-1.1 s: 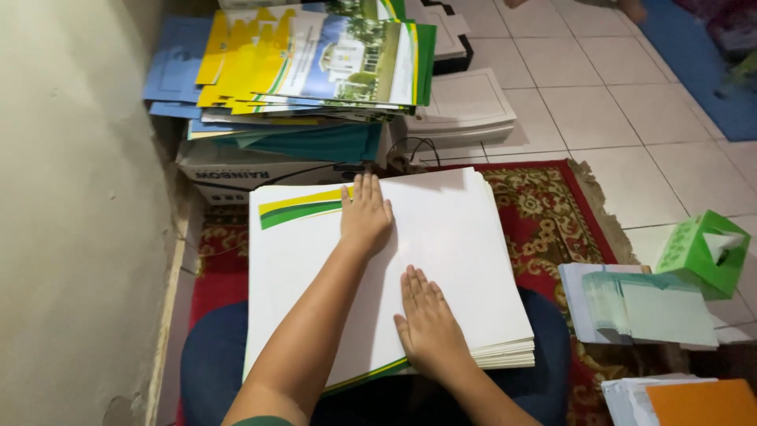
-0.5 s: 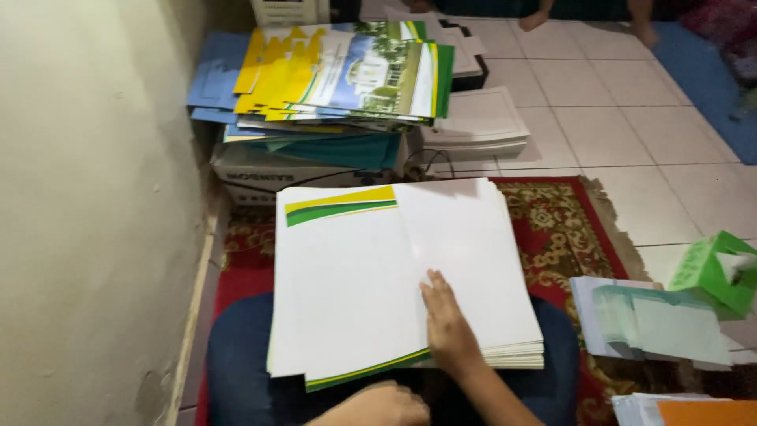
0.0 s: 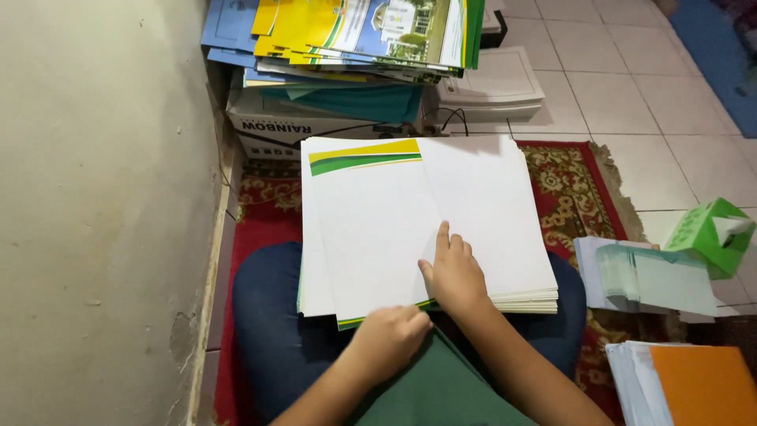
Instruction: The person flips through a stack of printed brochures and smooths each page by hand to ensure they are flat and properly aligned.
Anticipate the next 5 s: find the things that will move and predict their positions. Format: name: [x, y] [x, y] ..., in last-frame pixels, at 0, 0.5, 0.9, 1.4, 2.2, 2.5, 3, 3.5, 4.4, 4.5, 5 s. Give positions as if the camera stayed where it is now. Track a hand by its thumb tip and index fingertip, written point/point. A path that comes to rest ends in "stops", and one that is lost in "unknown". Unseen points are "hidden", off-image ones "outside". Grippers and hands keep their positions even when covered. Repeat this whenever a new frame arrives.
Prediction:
white brochure folder with yellow-green stripes and building photo: [373, 231] [374, 234] [434, 85] [361, 15] [413, 37] stops
white brochure folder with yellow-green stripes: [485, 207] [485, 207] [485, 207] [485, 207] [485, 207] [485, 207] [419, 212] [429, 217] [433, 216] [430, 211] [372, 224]
left hand: [428, 325]/[417, 329] [390, 400]/[392, 398] [389, 342]/[378, 348] [352, 278]/[352, 289] [379, 240]/[373, 255] [377, 238]/[373, 253] [346, 242]/[312, 223] [353, 248]/[339, 217] [418, 249]/[429, 226] [403, 236]/[409, 220] [324, 236]/[329, 234]
right hand: [423, 264]/[447, 225] [434, 250]/[447, 228] [531, 82]/[532, 84] [400, 49]/[405, 55] [443, 240]/[453, 248] [458, 234]/[460, 233] [523, 244]/[541, 235] [536, 257]/[556, 242] [507, 265]/[494, 243] [526, 274]/[496, 237] [484, 251]/[472, 249]

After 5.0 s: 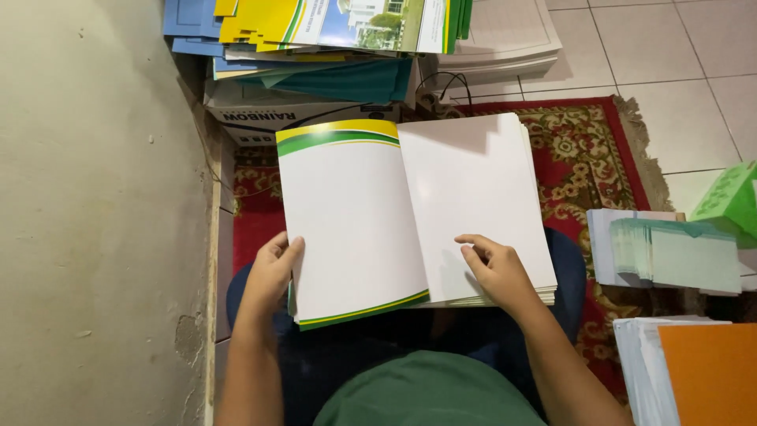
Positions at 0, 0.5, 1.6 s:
white brochure folder with yellow-green stripes: [351, 222] [375, 231] [370, 233]
left hand: [300, 240]/[308, 235] [335, 258]/[332, 258] [409, 179]/[407, 150]
right hand: [468, 250]/[457, 245] [440, 253]/[440, 222] [415, 229]/[424, 196]

